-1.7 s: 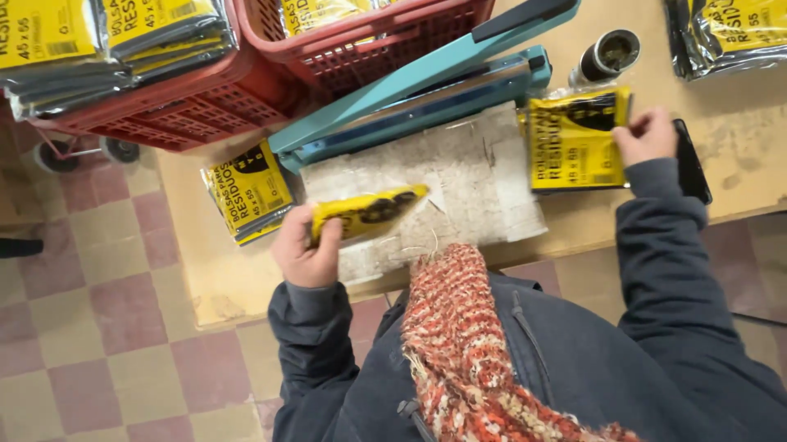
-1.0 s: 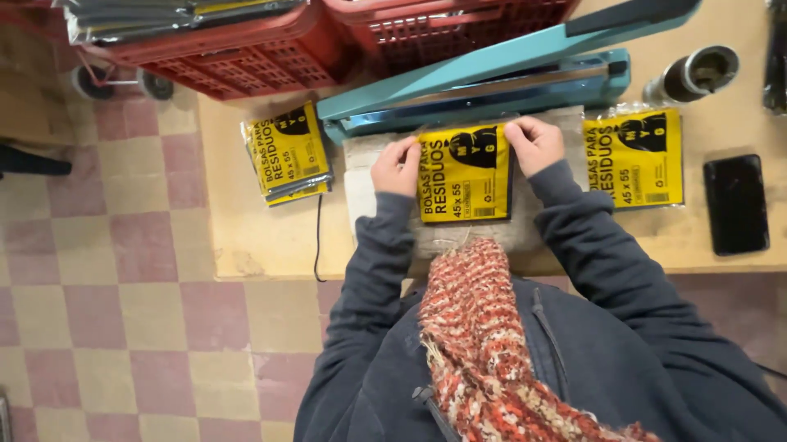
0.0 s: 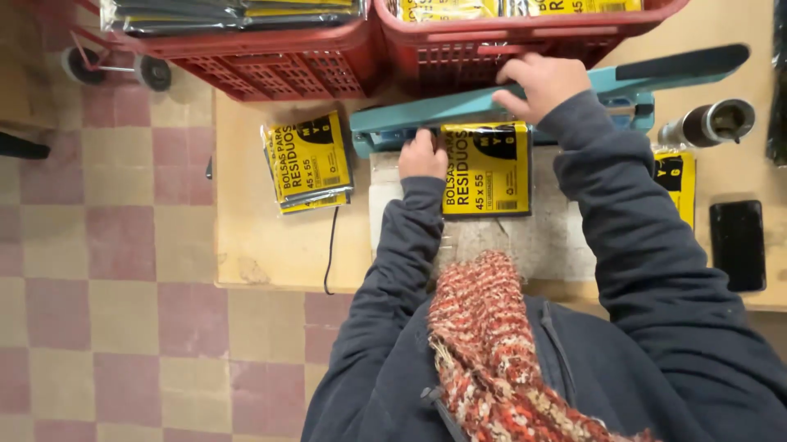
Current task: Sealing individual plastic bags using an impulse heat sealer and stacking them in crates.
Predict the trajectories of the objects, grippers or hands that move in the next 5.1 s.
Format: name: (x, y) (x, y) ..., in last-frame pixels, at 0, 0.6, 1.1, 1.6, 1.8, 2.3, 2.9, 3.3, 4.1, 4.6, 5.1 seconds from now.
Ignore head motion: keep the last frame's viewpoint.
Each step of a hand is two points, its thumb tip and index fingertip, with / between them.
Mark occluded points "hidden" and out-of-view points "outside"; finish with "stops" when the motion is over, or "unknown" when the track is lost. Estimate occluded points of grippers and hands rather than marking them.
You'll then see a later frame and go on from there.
yellow trash bag packet: (486, 168) (496, 177) (496, 177) (496, 177) (496, 177) (496, 177) (584, 193) (649, 214) (666, 218) stops
yellow trash bag packet: (307, 158) (307, 158) (310, 158) (313, 165) (315, 168) (276, 229) (424, 236) (486, 251) (469, 189) (474, 191) (480, 195)
teal heat sealer arm: (547, 93) (523, 115) (525, 115) (526, 117) (531, 116) (561, 110) (534, 104) (534, 104) (534, 104) (518, 130) (523, 133)
left hand: (439, 139)/(431, 141) (369, 148)/(361, 160) (272, 153)/(264, 159) (280, 155)/(275, 159) (287, 157)/(271, 149) (259, 210)/(255, 209) (361, 238)/(358, 230) (423, 239)/(427, 232) (425, 154)/(417, 156) (430, 162)/(424, 163) (317, 175)/(300, 178)
right hand: (495, 96)/(506, 81) (507, 115)/(516, 100) (506, 116)/(516, 100) (504, 119)/(515, 105) (510, 116)/(520, 103) (564, 99)/(566, 95) (621, 196)/(640, 192) (641, 210)/(687, 194) (507, 138)/(520, 142) (484, 129)/(494, 115) (498, 131)/(508, 116)

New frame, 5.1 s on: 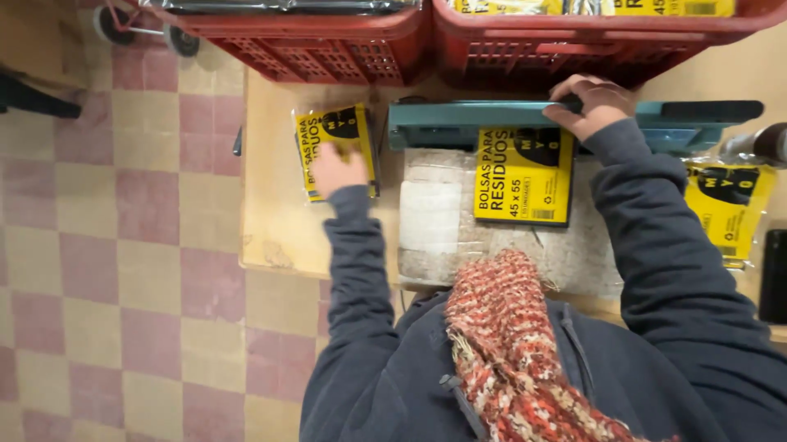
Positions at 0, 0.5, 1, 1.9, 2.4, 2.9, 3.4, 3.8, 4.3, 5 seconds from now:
yellow trash bag packet: (524, 176) (524, 176) (524, 176) (609, 178) (756, 202) stops
yellow trash bag packet: (334, 147) (328, 155) (333, 155) (478, 231) (564, 226) (530, 168) (531, 158) (528, 166) (538, 167) (538, 167)
teal heat sealer arm: (572, 115) (568, 115) (571, 114) (600, 86) (600, 86) (600, 86) (621, 79) (571, 105) (584, 104) (592, 105)
left hand: (353, 148)/(336, 150) (294, 150)/(289, 153) (306, 142)/(302, 144) (370, 214)/(366, 209) (484, 197)/(485, 194) (479, 140)/(467, 140) (483, 132)/(471, 132) (485, 139)/(474, 139) (332, 153)/(304, 152) (303, 145)/(298, 150)
right hand: (546, 112)/(558, 97) (540, 110)/(553, 95) (544, 110)/(554, 100) (638, 175)/(658, 164) (626, 203)/(637, 169) (564, 117)/(577, 117) (562, 73)/(582, 60) (550, 98)/(559, 85) (557, 102)/(570, 90) (565, 98)/(576, 86)

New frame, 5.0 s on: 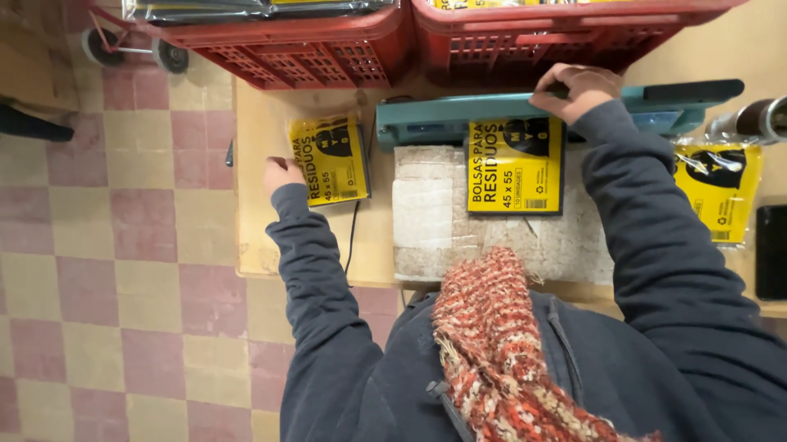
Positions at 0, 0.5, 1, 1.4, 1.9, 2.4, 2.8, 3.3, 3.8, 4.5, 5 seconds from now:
yellow trash bag packet: (515, 165) (524, 159) (566, 146) (705, 169) (731, 132) stops
yellow trash bag packet: (330, 160) (338, 162) (319, 142) (443, 155) (520, 163) (509, 134) (501, 136) (518, 134) stops
teal heat sealer arm: (557, 104) (594, 59) (594, 59) (594, 59) (594, 59) (594, 59) (565, 66) (563, 73) (572, 68) (584, 66) outside
left hand: (289, 158)/(285, 162) (303, 166)/(299, 167) (279, 144)/(267, 135) (391, 163)/(389, 156) (471, 138)/(468, 138) (455, 111)/(447, 113) (453, 116)/(447, 114) (479, 136)/(461, 127) (490, 141)/(461, 124) (477, 121)/(467, 125) (477, 147)/(466, 123)
right hand: (532, 99)/(542, 88) (579, 108)/(581, 118) (590, 143)/(602, 139) (727, 184)/(747, 176) (553, 116)/(551, 116) (559, 87)/(570, 87) (517, 69)/(528, 54) (529, 82)/(537, 66) (531, 85)/(540, 68) (555, 64)/(556, 56) (535, 139)/(561, 108)

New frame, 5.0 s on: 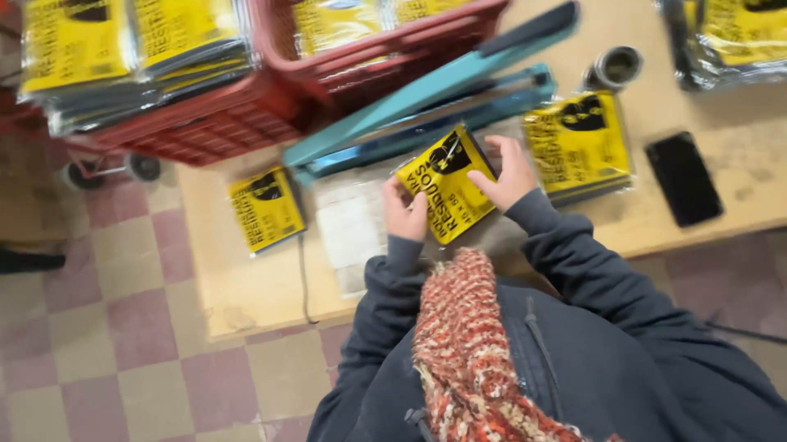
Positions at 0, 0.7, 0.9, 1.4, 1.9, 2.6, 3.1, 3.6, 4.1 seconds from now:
yellow trash bag packet: (448, 183) (508, 151) hidden hidden hidden hidden hidden hidden hidden
stack of yellow trash bag packets: hidden hidden (506, 160) (535, 183) (544, 196) (649, 191) (673, 184) (739, 146) outside
left hand: (423, 195)/(407, 177) (522, 185)/(494, 152) (523, 177)/(487, 154) (521, 170)/(477, 163) (530, 185)/(523, 183) (624, 183)/(630, 176) (596, 118)/(632, 141) (728, 143)/(717, 99) outside
right hand: (473, 176)/(488, 143) (532, 149)/(558, 123) (525, 148)/(531, 146) (548, 189)/(541, 178) (565, 208)/(565, 188) (768, 151)/(688, 160) (693, 184)/(664, 164) (703, 145)/(671, 139) (730, 155)/(694, 142)

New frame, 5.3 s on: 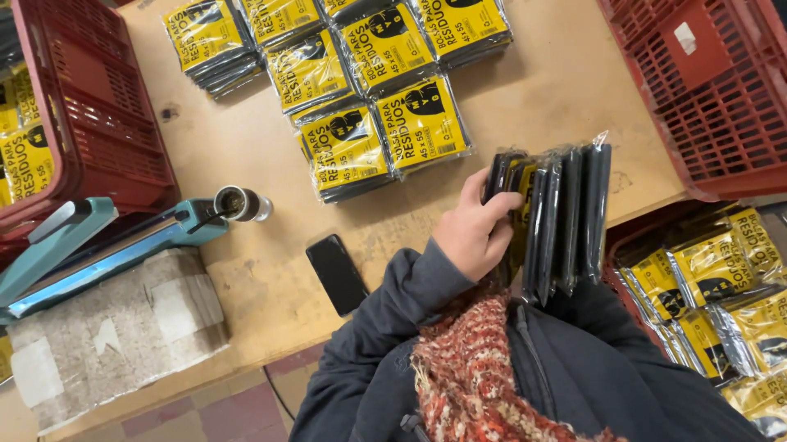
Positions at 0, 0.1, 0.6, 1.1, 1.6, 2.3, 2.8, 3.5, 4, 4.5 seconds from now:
stack of yellow trash bag packets: (547, 221) (542, 219) (537, 219) (528, 209) (522, 214) (507, 195) (502, 160) stops
left hand: (505, 225)/(517, 196) (518, 228)/(518, 197) (531, 234)/(515, 192) (522, 224)/(515, 186) (517, 224)/(502, 181) (470, 216)/(463, 173) (442, 211)/(453, 160) (455, 218)/(456, 208) (462, 214)/(459, 204) (460, 237)/(461, 226)
right hand: (568, 228)/(548, 211) (569, 229)/(549, 211) (536, 195)/(520, 177) (534, 192)/(520, 170) (535, 194)/(518, 173) (524, 217)/(526, 194) (521, 243)/(526, 181) (522, 225)/(528, 192) stops

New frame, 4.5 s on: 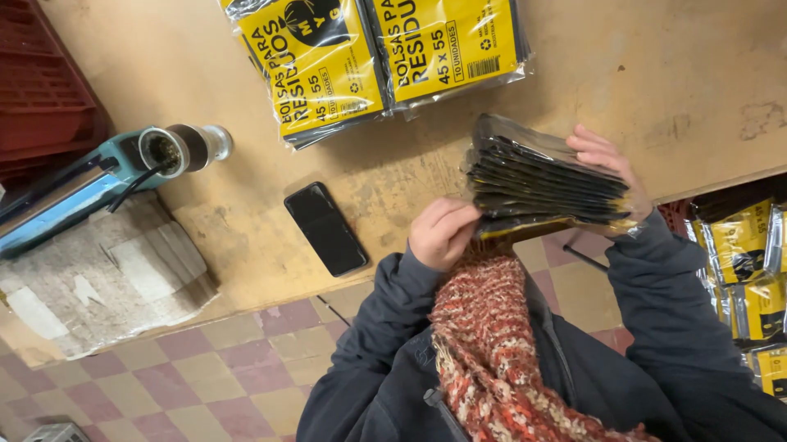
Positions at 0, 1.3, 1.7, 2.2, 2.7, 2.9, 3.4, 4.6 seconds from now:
stack of yellow trash bag packets: (546, 179) (552, 183) (554, 201) (645, 156) (634, 48) (644, 36) (670, 5) hidden
left hand: (473, 220)/(475, 210) (492, 210)/(469, 146) (510, 213)/(500, 132) (597, 184)/(596, 152) (616, 88)/(621, 88) (621, 82)/(623, 83) (592, 137)/(591, 154) (251, 261)/(232, 256)
right hand: (559, 205)/(580, 157) (555, 213)/(581, 163) (556, 211)/(575, 184) (648, 121)/(634, 88) (611, 24)/outside (664, 26)/outside (654, 44)/(693, 63) (156, 109)/(159, 106)

